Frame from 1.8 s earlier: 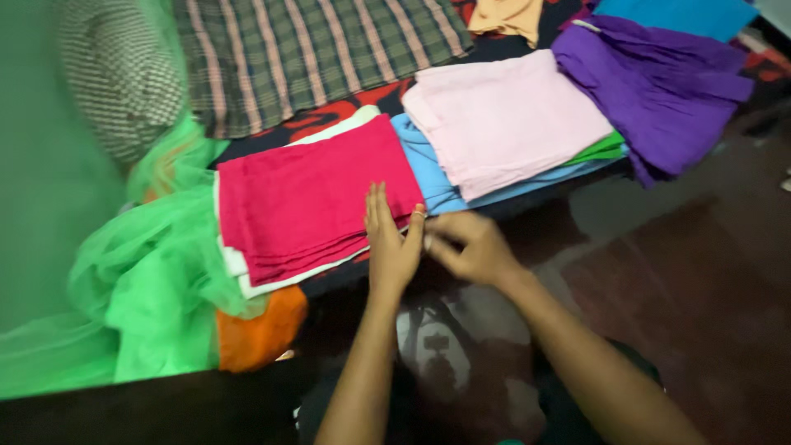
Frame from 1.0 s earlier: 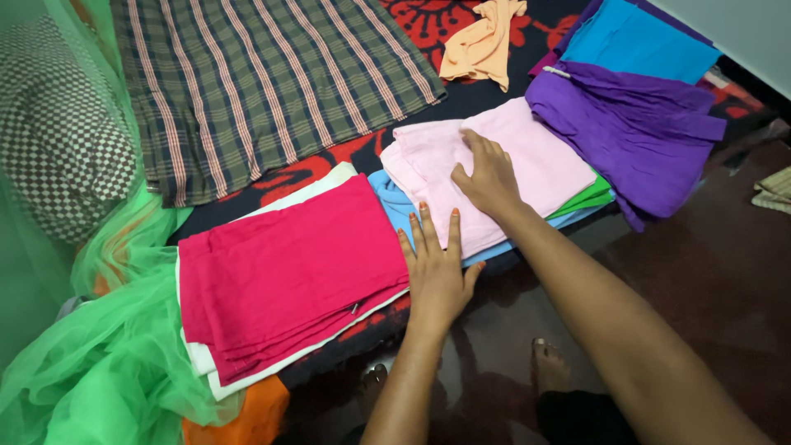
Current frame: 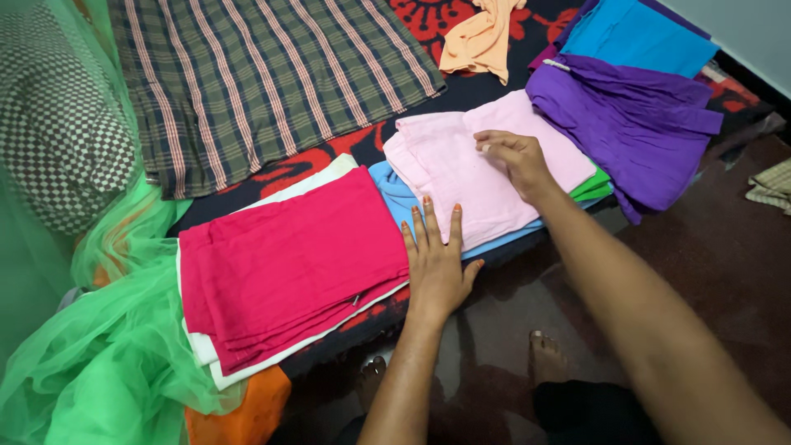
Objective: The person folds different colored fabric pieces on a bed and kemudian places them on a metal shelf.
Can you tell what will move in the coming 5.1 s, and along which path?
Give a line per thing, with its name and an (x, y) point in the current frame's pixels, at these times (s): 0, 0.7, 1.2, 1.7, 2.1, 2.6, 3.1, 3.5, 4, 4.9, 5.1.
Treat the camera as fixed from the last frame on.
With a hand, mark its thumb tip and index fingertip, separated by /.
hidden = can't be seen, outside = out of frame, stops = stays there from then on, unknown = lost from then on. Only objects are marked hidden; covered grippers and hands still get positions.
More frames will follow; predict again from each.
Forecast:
light pink folded cloth: (487, 163) (487, 163) (487, 163) (487, 163) (503, 165) (498, 168) (485, 151) (436, 173) (506, 180) (522, 207) (523, 205)
left hand: (482, 263)/(454, 205) (481, 264)/(453, 205) (476, 260)/(445, 201) (481, 258)/(452, 205) (481, 266)/(457, 210) (487, 263)/(456, 208) (465, 229)/(440, 190) (428, 210)/(402, 177) (413, 254)/(405, 205) (502, 258)/(513, 217) (487, 251)/(507, 210)
right hand: (490, 151)/(480, 144) (484, 157)/(479, 154) (500, 249)/(506, 233) (572, 186)/(594, 166) (577, 178)/(594, 160) (551, 188)/(574, 153) (498, 229)/(510, 172) (451, 303)/(441, 278) (533, 202)/(497, 192) (560, 193)/(520, 184) (560, 200)/(522, 191)

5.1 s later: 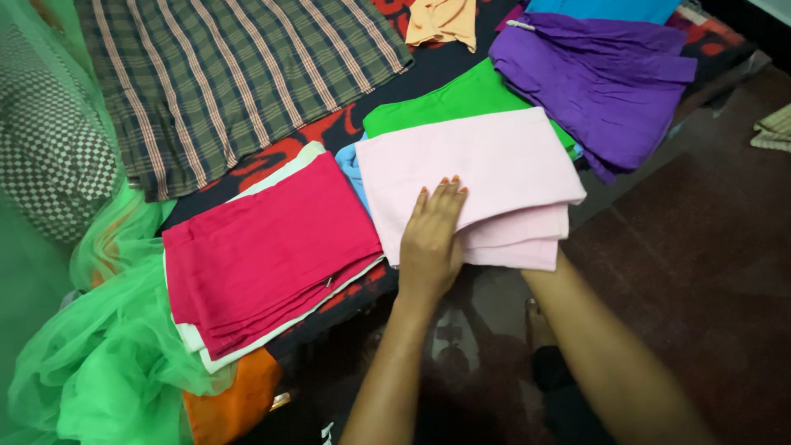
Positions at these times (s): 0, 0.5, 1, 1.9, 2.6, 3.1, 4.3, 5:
light pink folded cloth: (467, 183) (468, 194) (455, 212) (292, 263) (254, 264) stops
bright green folded cloth: (457, 99) (457, 99) (457, 99) (457, 99) (457, 99) (457, 99) (454, 146) (512, 185)
left hand: (449, 230)/(461, 188) (398, 214)/(363, 204) (363, 236)/(369, 223) (241, 300)/(218, 287) (297, 297)/(263, 275) (310, 278)/(269, 254) (404, 207)/(412, 213) (450, 240)/(418, 213)
right hand: (520, 171)/(486, 165) (525, 168)/(489, 162) (520, 159)/(482, 154) (372, 245)/(372, 198) (346, 288)/(340, 244) (348, 299)/(336, 251) (437, 227)/(449, 202) (545, 181)/(547, 160)

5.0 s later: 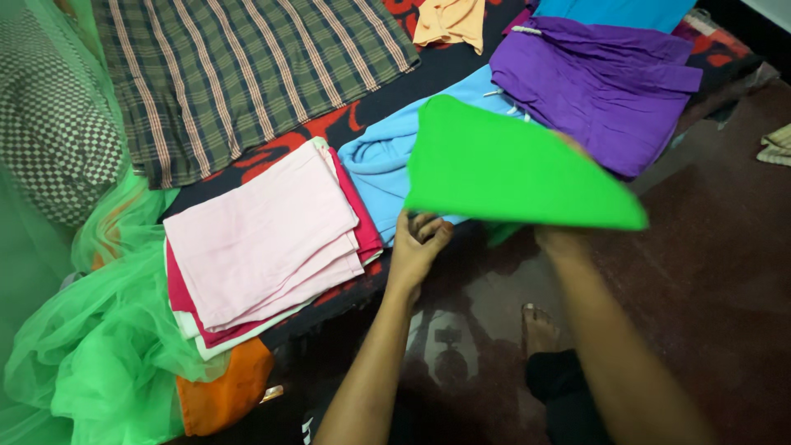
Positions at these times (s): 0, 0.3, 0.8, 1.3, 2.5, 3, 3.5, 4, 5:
bright green folded cloth: (513, 171) (512, 149) (462, 170) (469, 167) (467, 167) (462, 171) (463, 173) (464, 177) (503, 205)
left hand: (450, 224)/(420, 199) (429, 211)/(428, 199) (389, 201)/(370, 188) (397, 207)/(393, 196) (398, 201)/(403, 188) (390, 199)/(392, 185) (402, 205)/(399, 194) (399, 209)/(367, 194) (432, 235)/(425, 212)
right hand: (545, 167)/(548, 148) (548, 170)/(537, 165) (508, 183)/(549, 166) (510, 186)/(529, 164) (454, 210)/(453, 192) (506, 175)/(500, 166) (547, 171)/(581, 164) (593, 169)/(516, 153) (580, 187)/(543, 174)

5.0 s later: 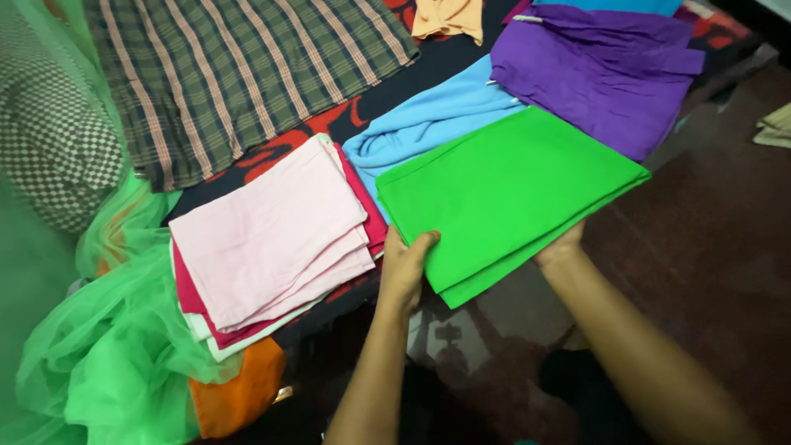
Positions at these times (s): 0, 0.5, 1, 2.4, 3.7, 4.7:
bright green folded cloth: (507, 198) (604, 231) (725, 324) outside outside outside
left hand: (435, 231)/(426, 209) (518, 247)/(507, 214) (606, 291)/(603, 261) outside outside outside
right hand: (580, 177)/(543, 165) (710, 232)/(662, 204) outside outside outside outside

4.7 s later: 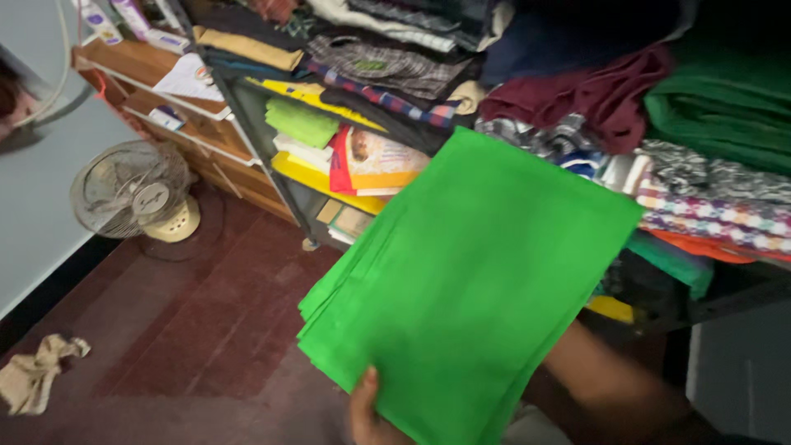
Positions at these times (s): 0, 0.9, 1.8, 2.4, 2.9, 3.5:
bright green folded cloth: (467, 282) (516, 193) (514, 38) outside outside outside
left hand: (372, 367)/(394, 330) (422, 249)/(462, 230) (459, 56)/(458, 29) outside outside outside
right hand: (514, 246)/(473, 244) (545, 194)/(498, 185) (547, 14)/(492, 7) outside outside outside

